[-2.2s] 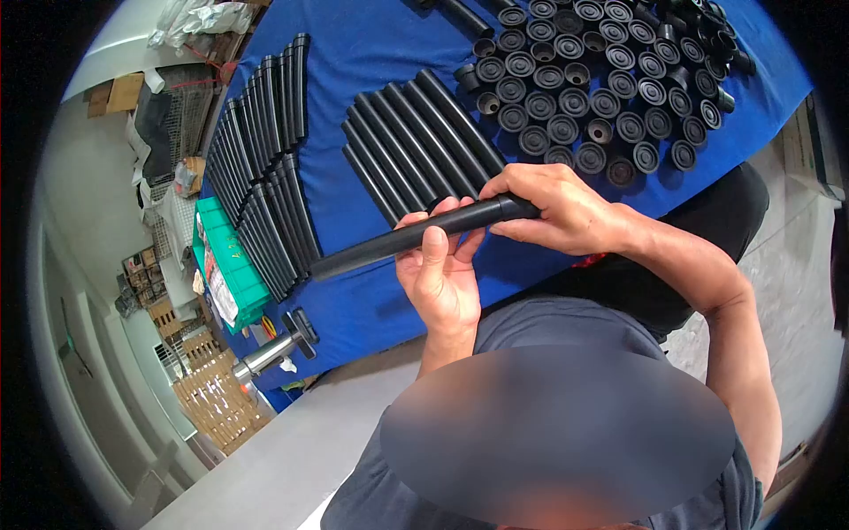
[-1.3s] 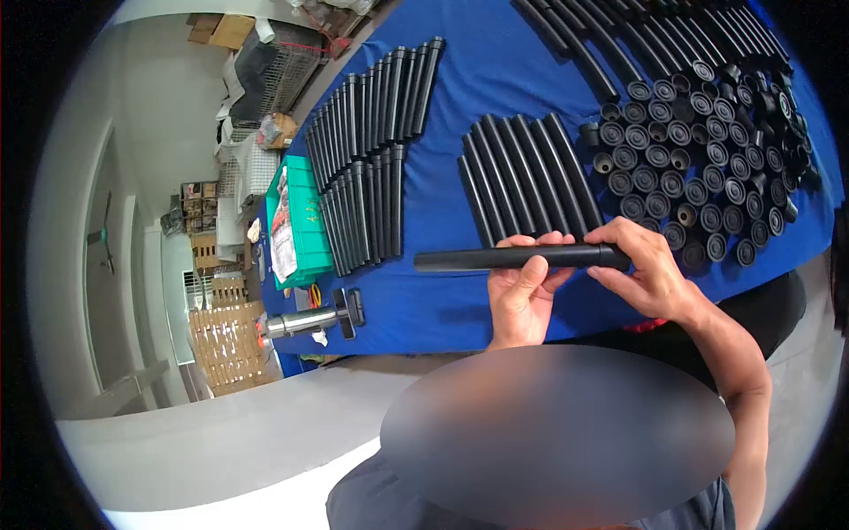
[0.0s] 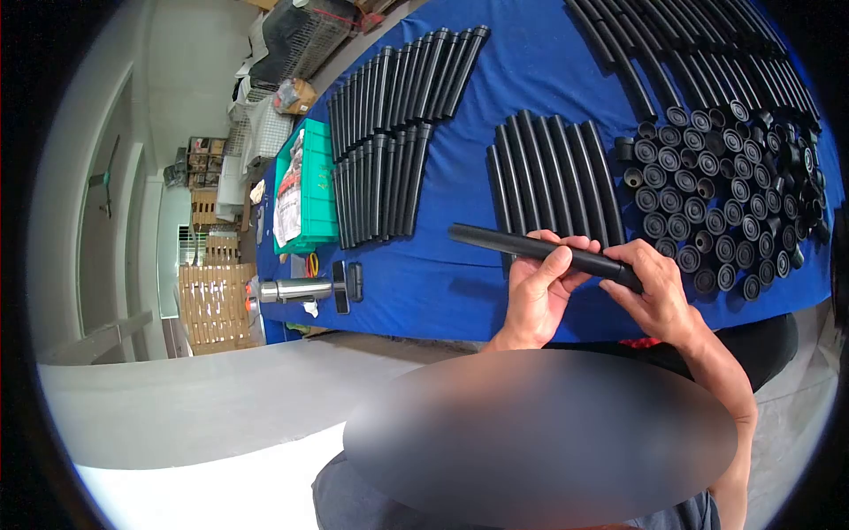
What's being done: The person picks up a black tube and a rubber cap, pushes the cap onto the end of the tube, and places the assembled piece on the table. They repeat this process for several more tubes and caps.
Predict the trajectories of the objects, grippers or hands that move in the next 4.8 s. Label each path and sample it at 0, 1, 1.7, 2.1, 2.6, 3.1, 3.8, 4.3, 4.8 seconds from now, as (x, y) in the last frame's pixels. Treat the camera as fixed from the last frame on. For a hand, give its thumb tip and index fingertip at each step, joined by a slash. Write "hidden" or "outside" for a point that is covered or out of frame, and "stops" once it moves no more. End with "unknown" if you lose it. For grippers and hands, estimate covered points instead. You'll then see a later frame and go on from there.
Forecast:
black tube with end cap: (545, 250) (556, 253) (567, 249) (569, 247) (562, 253) (556, 248) stops
left hand: (561, 252)/(557, 237) (560, 255)/(559, 235) (567, 249)/(566, 228) (552, 244)/(550, 222) (542, 247)/(548, 232) (539, 243)/(543, 227) stops

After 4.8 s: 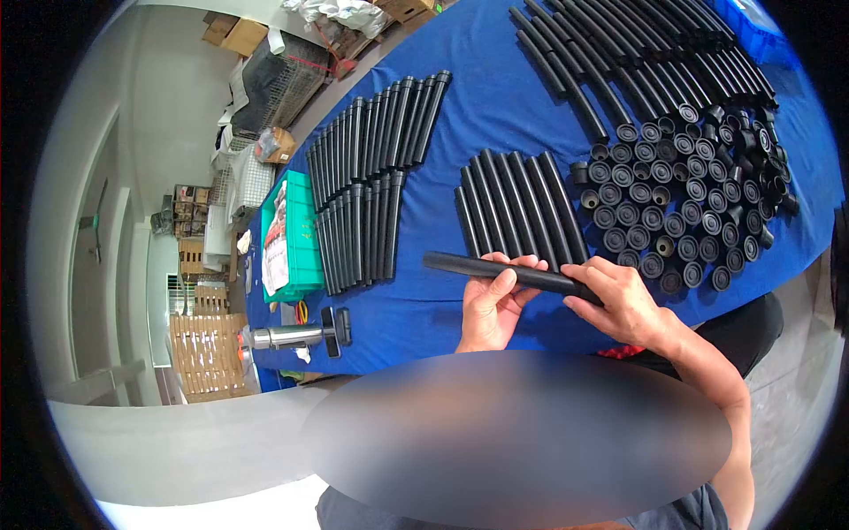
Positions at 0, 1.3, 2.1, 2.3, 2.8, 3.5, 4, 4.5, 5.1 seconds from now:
black tube with end cap: (515, 274) (517, 274) (517, 280) (515, 279) (532, 266) (437, 100) (442, 103) (441, 104) (439, 116)
black tube: (468, 231) (468, 231) (468, 231) (468, 231) (468, 231) (468, 231) (468, 231) (468, 231) (478, 248)
left hand: (508, 274)/(506, 257) (507, 274)/(505, 257) (509, 284)/(506, 262) (503, 285)/(501, 261) (523, 284)/(524, 248) (446, 104)/(431, 97) (450, 107)/(438, 106) (451, 103)/(431, 98) (469, 233)/(468, 223)
right hand: (568, 299)/(566, 266) (573, 304)/(567, 267) (572, 304)/(566, 276) (571, 302)/(564, 276) (580, 285)/(572, 264) (580, 298)/(572, 256) (584, 290)/(575, 260) (581, 292)/(575, 269) (572, 329)/(572, 310)

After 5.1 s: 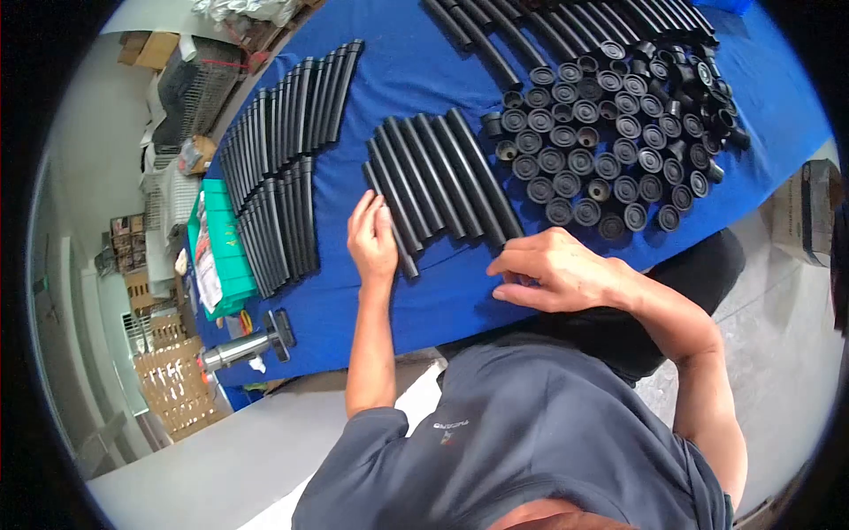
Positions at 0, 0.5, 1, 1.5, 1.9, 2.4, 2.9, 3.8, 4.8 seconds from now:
black tube: (391, 223) (370, 228) (345, 240) (355, 235) (367, 233) (362, 237) (379, 226) (372, 236) (499, 295)
black rubber cap: (505, 151) (505, 151) (485, 219) (456, 304) (461, 290) (466, 275) (469, 264) stops
left hand: (382, 208)/(380, 198) (371, 216)/(354, 208) (370, 216)/(355, 209) (368, 218)/(350, 208) (369, 216)/(355, 210) (367, 218)/(341, 208) (391, 213)/(367, 185) (371, 214)/(364, 194) (457, 318)/(451, 294)
right hand: (504, 296)/(502, 275) (562, 129)/(558, 115) (504, 163)/(509, 162) (465, 310)/(468, 297) (480, 290)/(474, 279) (476, 289)/(464, 272) (500, 329)/(498, 320) (494, 323)/(504, 315) (491, 333)/(466, 297)

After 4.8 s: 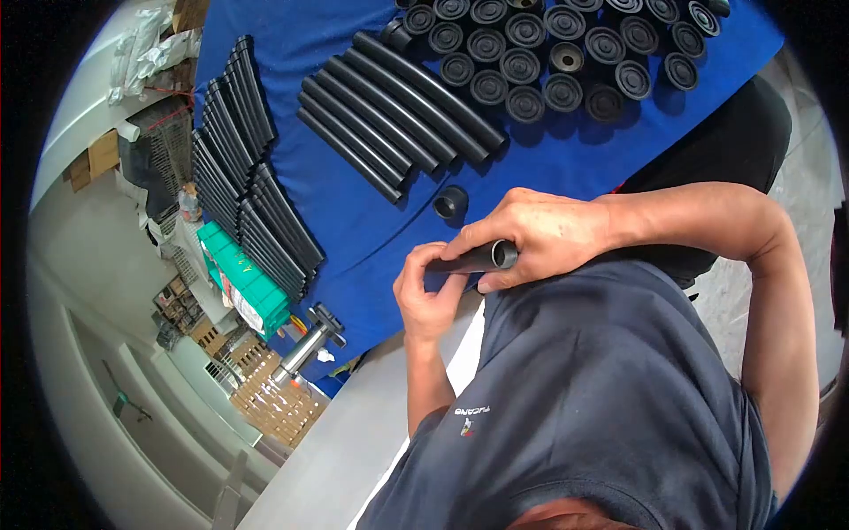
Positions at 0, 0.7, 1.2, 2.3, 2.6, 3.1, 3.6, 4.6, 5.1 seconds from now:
black tube: (464, 261) (390, 283) (444, 268) (470, 268) (468, 273) (474, 276) (406, 255) (375, 273) (365, 264)
black rubber cap: (451, 203) (451, 203) (451, 203) (451, 203) (451, 203) (451, 203) (451, 203) (464, 236) (459, 212)
left hand: (462, 267)/(441, 247) (425, 302)/(412, 265) (451, 284)/(465, 277) (455, 297)/(460, 268) (471, 304)/(464, 264) (466, 307)/(479, 279) (491, 299)/(480, 282) (398, 275)/(382, 248) (396, 254)/(373, 236)
right hand: (488, 291)/(447, 255) (493, 302)/(460, 247) (491, 284)/(454, 252) (485, 287)/(452, 262) (489, 289)/(457, 266) (489, 295)/(462, 271) (456, 249)/(446, 230) (477, 254)/(461, 222) (466, 239)/(436, 201)

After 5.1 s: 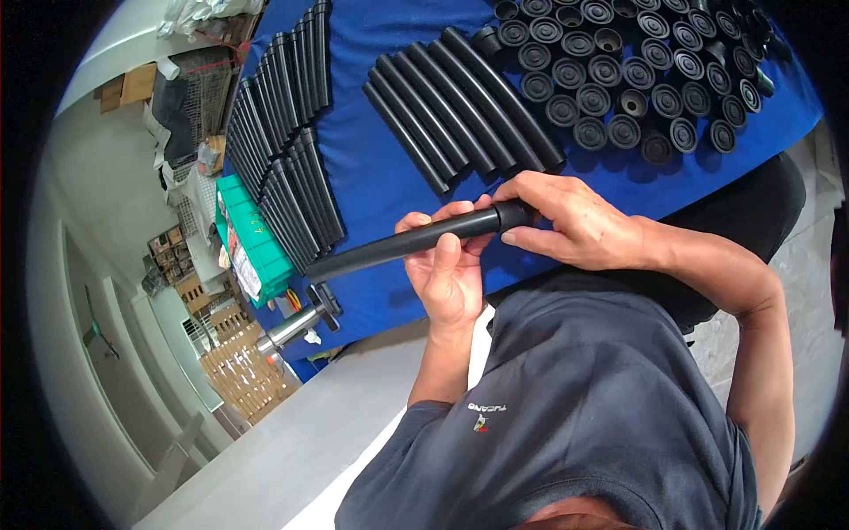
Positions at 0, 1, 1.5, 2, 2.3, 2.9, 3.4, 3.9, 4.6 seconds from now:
black tube: (415, 240) (424, 245) (434, 239) (450, 241) stops
black rubber cap: (515, 213) (514, 231) (519, 227) (523, 230) (519, 227) (517, 236) hidden hidden hidden
left hand: (449, 237)/(428, 216) (463, 237)/(449, 221) (456, 243)/(452, 215) (449, 259)/(450, 228) (450, 251)/(451, 224) (449, 251)/(453, 223) (440, 261)/(437, 236) (428, 255)/(434, 232) (425, 251)/(434, 232)
right hand: (516, 239)/(497, 198) (522, 248)/(508, 216) (522, 245)/(507, 212) (513, 249)/(505, 221) (514, 246)/(506, 220) (515, 253)/(504, 226) (509, 253)/(507, 225) (514, 260)/(505, 230) (508, 260)/(499, 228)

